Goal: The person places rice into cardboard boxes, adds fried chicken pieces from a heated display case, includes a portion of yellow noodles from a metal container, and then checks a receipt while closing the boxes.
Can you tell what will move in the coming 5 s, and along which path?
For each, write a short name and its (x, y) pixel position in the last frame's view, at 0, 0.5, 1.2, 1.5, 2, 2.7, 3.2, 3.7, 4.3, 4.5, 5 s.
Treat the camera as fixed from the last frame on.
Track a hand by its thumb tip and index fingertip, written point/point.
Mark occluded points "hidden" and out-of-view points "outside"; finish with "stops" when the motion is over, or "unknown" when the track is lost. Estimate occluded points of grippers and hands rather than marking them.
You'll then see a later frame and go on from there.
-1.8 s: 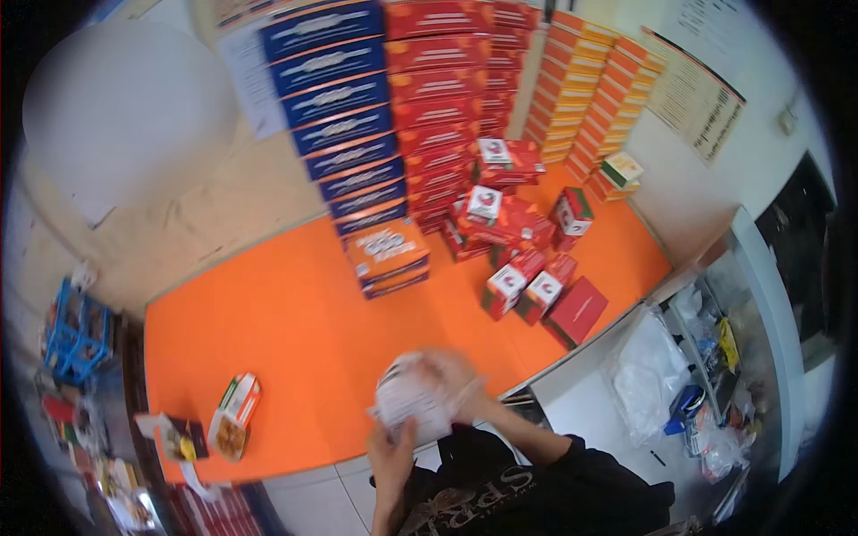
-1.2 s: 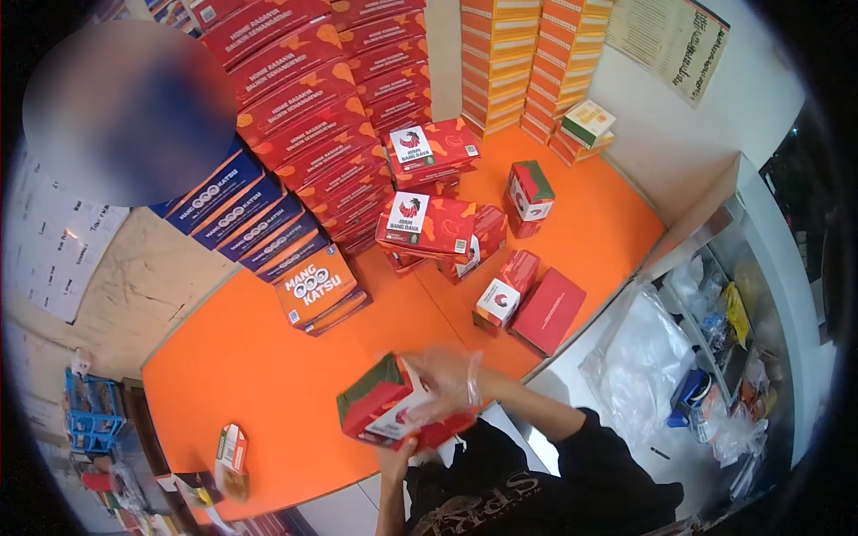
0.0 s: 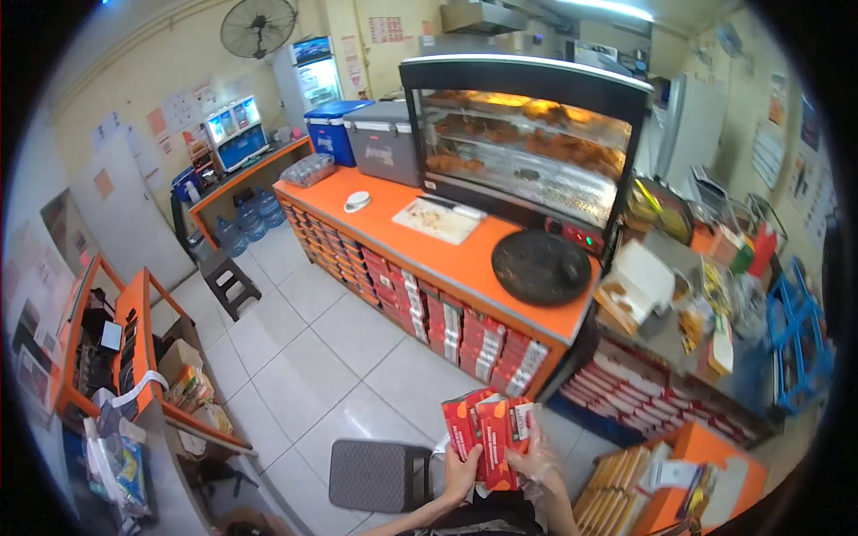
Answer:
white paper receipt: hidden (398, 266) hidden hidden hidden (327, 109) (368, 61) stops
red cardboard meal box: (465, 422) (429, 243) (371, 190) (391, 178) stops
red cardboard meal box: (505, 440) (445, 228) (398, 235) (378, 200) (364, 200) (372, 169) stops
gray cooler lid: (382, 114) (382, 114) (382, 114) (382, 114) (382, 114) (387, 110) (394, 77) (393, 78) (393, 78) (393, 78) (406, 81)
left hand: (477, 443)/(466, 439) (421, 254)/(408, 267) (356, 183)/(362, 193) (371, 199)/(372, 203) (334, 199)/(345, 206) (336, 116)/(334, 107) (373, 74)/(372, 70) stops
right hand: (505, 453)/(533, 417) (433, 235)/(451, 217) (380, 240)/(406, 230) (369, 209)/(381, 192) (389, 185)/(396, 180) (400, 124)/(397, 111) (389, 113)/(399, 121) (389, 117)/(397, 130) (397, 129)/(406, 137) (396, 132)/(407, 139) (388, 110)/(402, 103)

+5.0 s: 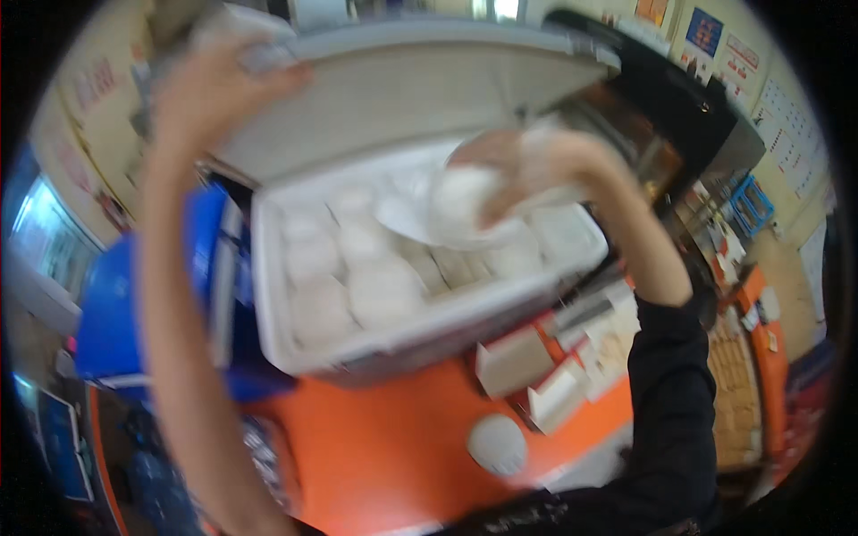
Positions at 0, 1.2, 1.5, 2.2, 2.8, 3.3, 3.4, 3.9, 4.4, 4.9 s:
white paper receipt: (248, 29) (239, 22) (237, 21) (262, 203) (419, 389) (500, 428) (525, 433) (612, 298) (669, 264) (738, 298)
red cardboard meal box: (513, 360) (513, 360) (513, 360) (513, 360) (479, 367) (545, 362) (572, 362) (650, 320) stops
red cardboard meal box: (556, 394) (556, 394) (556, 394) (556, 394) (556, 394) (628, 413) (663, 411) (668, 361) stops
gray cooler lid: (402, 87) (388, 111) (398, 89) (445, 190) (570, 229) stops
paper-wrapped rice ball: (465, 198) hidden hidden hidden hidden (602, 418) (602, 418) (602, 418) hidden hidden
paper-wrapped rice ball: hidden hidden hidden (539, 372) (609, 343) (637, 329) stops
sliding glass door: (661, 239) (661, 239) (661, 239) (661, 239) (661, 239) (661, 239) (661, 239) (657, 228) (701, 210) (701, 210)
left hand: (300, 78)/(268, 43) (265, 71)/(239, 37) (283, 70)/(256, 39) (330, 298)/(301, 239) (463, 391)/(447, 395) (508, 407)/(497, 408) (533, 404)/(525, 404) (626, 295)/(623, 284) (670, 266)/(669, 251) (760, 315)/(730, 313)
right hand: (496, 240)/(462, 178) (516, 415)/(515, 397) (582, 375)/(565, 378) (546, 396)/(524, 348) (573, 373)/(568, 369) (641, 414)/(640, 410) (675, 411)/(671, 408) (681, 362)/(680, 357) (685, 246)/(686, 232) (675, 223)/(673, 210)

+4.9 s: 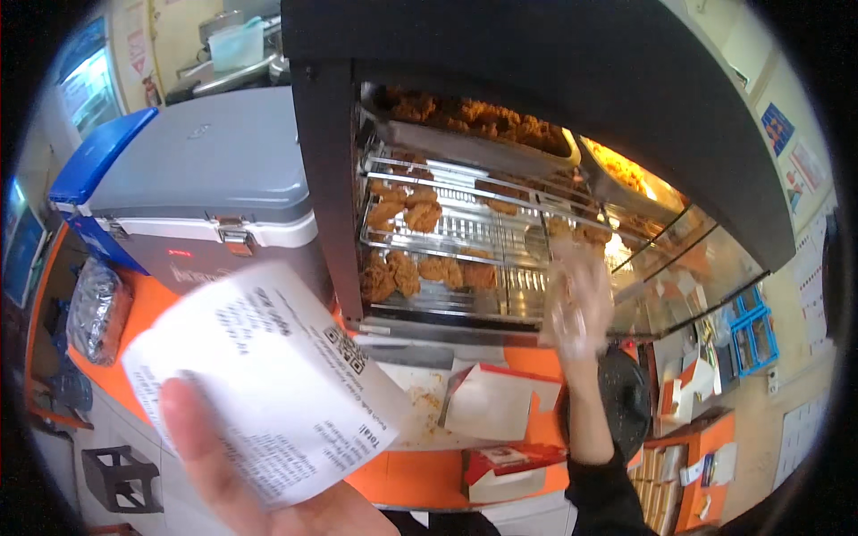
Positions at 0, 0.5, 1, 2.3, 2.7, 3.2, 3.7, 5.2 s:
white paper receipt: (268, 382) (194, 387) (284, 388) hidden (328, 389) (228, 438) (185, 464) (279, 464)
round fried chicken piece: (587, 233) (596, 254) (619, 421) (684, 500) (668, 492) (586, 259) hidden hidden
left hand: outside/(195, 364) (198, 461)/(138, 380) (311, 418)/(249, 372) (392, 403)/(337, 342) (349, 420)/(293, 362) (255, 454)/(219, 424) (216, 478)/(170, 454) (266, 467)/(236, 447)
right hand: (578, 270)/(578, 246) (584, 264)/(606, 243) (606, 421)/(624, 406) (697, 525)/(711, 472) (692, 503)/(692, 460) (566, 277)/(596, 247) (581, 234)/(605, 236) (526, 169)/(540, 159)

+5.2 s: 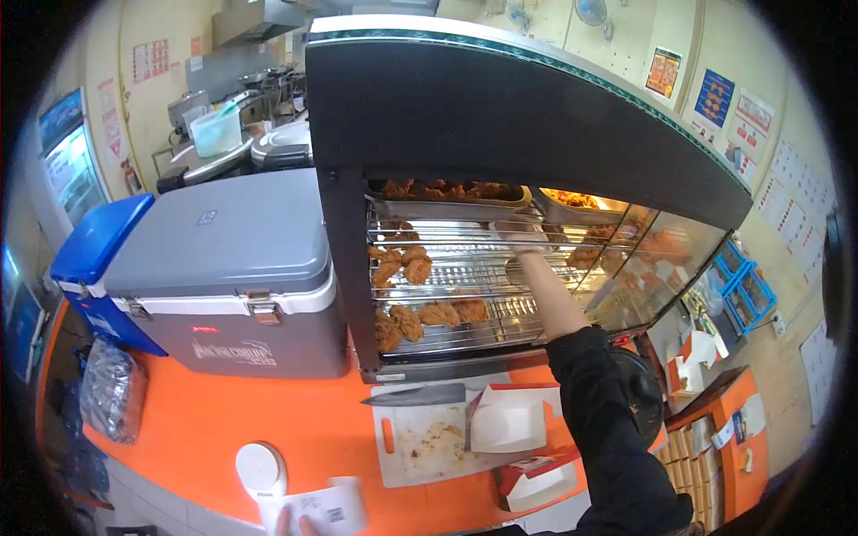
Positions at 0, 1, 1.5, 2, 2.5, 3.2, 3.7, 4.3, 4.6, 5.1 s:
white paper receipt: (322, 511) (373, 447) (301, 494) (411, 517) (488, 508) outside outside outside outside outside
red cardboard meal box: (539, 480) (539, 480) (539, 480) (539, 480) (564, 458) stops
sliding glass door: (630, 268) (630, 268) (559, 276) (489, 282) stops
black stone pestle: (643, 384) (643, 384) (643, 384) (643, 380) (627, 374) (614, 396) (611, 410) (607, 395) (606, 390) (613, 401)
left hand: (311, 515)/(278, 503) (384, 447)/(361, 427) (300, 490)/(282, 473) (438, 523)/(423, 509) (513, 502)/(502, 497) outside outside outside outside outside
right hand: (479, 215)/(489, 203) (616, 359)/(618, 351) (518, 305)/(524, 296) (642, 392)/(653, 358) (636, 369)/(644, 369) (621, 406)/(625, 382) (622, 414)/(627, 388) (616, 411)/(614, 385) (615, 406)/(613, 379) (628, 406)/(623, 384)

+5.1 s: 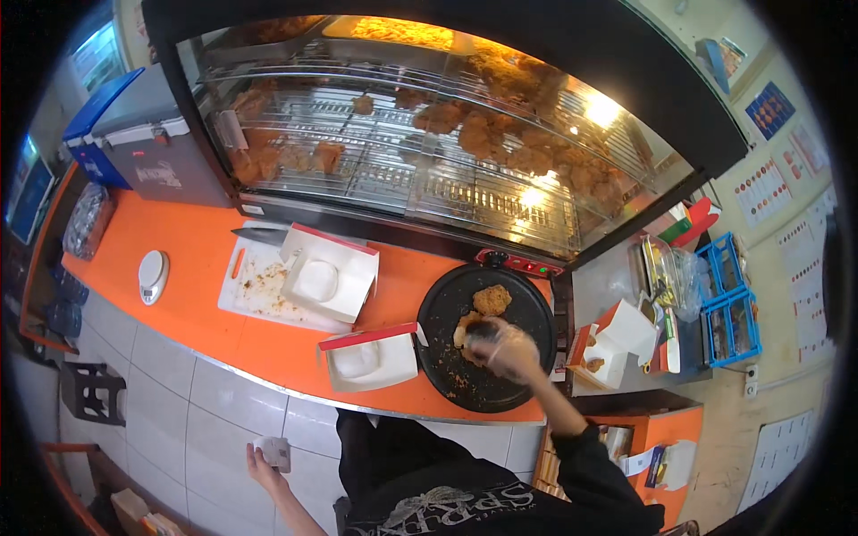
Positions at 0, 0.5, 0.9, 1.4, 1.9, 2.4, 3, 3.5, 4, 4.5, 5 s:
white paper receipt: (273, 453) (262, 456) (263, 472) (268, 461) (271, 476) (279, 485) (288, 490) (239, 440) (323, 288) (320, 307) (291, 314)
red cardboard meal box: (371, 358) (371, 358) (371, 358) (371, 358) (371, 358) (371, 358) (371, 358) (371, 358) (371, 358) (370, 351) (343, 359)
round fried chicken piece: (492, 300) (492, 300) (492, 300) (492, 300) (492, 300) (492, 300) (492, 300) (492, 300) (492, 300) (492, 300) (468, 326)
fried chicken piece: (471, 335) (471, 335) (471, 335) (471, 335) (471, 335) (471, 335) (471, 335) (471, 335) (454, 346) (384, 354) (363, 369)
black stone pestle: (480, 332) (497, 289) (521, 281) (503, 300) (501, 293) (512, 294) (501, 291) (532, 336) stops
left hand: (255, 448)/(246, 441) (246, 457)/(237, 451) (247, 469)/(240, 465) (247, 463)/(241, 460) (256, 472)/(250, 470) (258, 482)/(259, 478) (266, 486)/(270, 485) (234, 434)/(220, 426) (346, 344)/(342, 308) (335, 324)/(346, 314) (306, 343)/(318, 331)
right hand: (481, 342)/(494, 316) (484, 302)/(500, 277) (501, 297)/(529, 271) (488, 303)/(508, 285) (485, 312)/(506, 288) (510, 303)/(534, 281) (493, 300)/(516, 284) (511, 354)/(524, 335) (445, 350)/(457, 337) (401, 352)/(403, 341) (448, 347)/(474, 306)

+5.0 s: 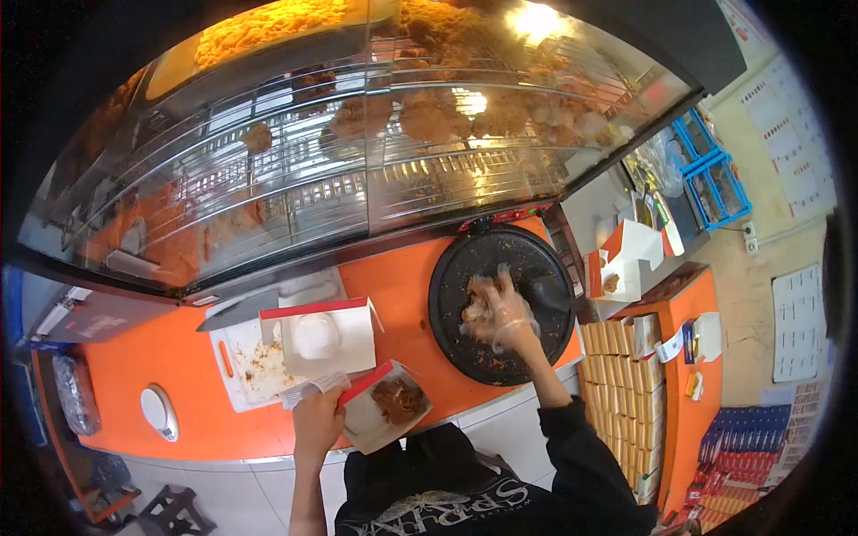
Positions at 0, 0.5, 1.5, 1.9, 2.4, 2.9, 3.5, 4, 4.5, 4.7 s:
white paper receipt: (308, 390) (261, 356) (268, 399) (295, 438) (312, 444) (283, 442) (289, 368) hidden hidden hidden
red cardboard meal box: (322, 338) (325, 333) (331, 321) (331, 321) (331, 321) (331, 321) (324, 318) (331, 299) (393, 375) (527, 369)
red cardboard meal box: (383, 406) (381, 409) (381, 409) (381, 409) (381, 409) (381, 409) (381, 409) (370, 405) (505, 429) (596, 416)
round fried chicken piece: (483, 303) (488, 308) (356, 322) stops
left hand: (340, 408)/(343, 390) (296, 358)/(284, 360) (276, 391)/(263, 382) (291, 430)/(280, 421) (304, 441)/(292, 431) (267, 437)/(259, 426) (324, 361)/(313, 364) (305, 345)/(302, 345) (373, 411)/(370, 401) (473, 412)/(467, 400)
right hand: (474, 335)/(481, 282) (479, 322)/(474, 300) (488, 328)/(480, 315) (460, 323)/(447, 313) (489, 363)/(475, 353) (490, 383)/(496, 371) (367, 336)/(356, 310) (403, 381)/(400, 368) (525, 437)/(528, 421) (597, 439)/(599, 433)

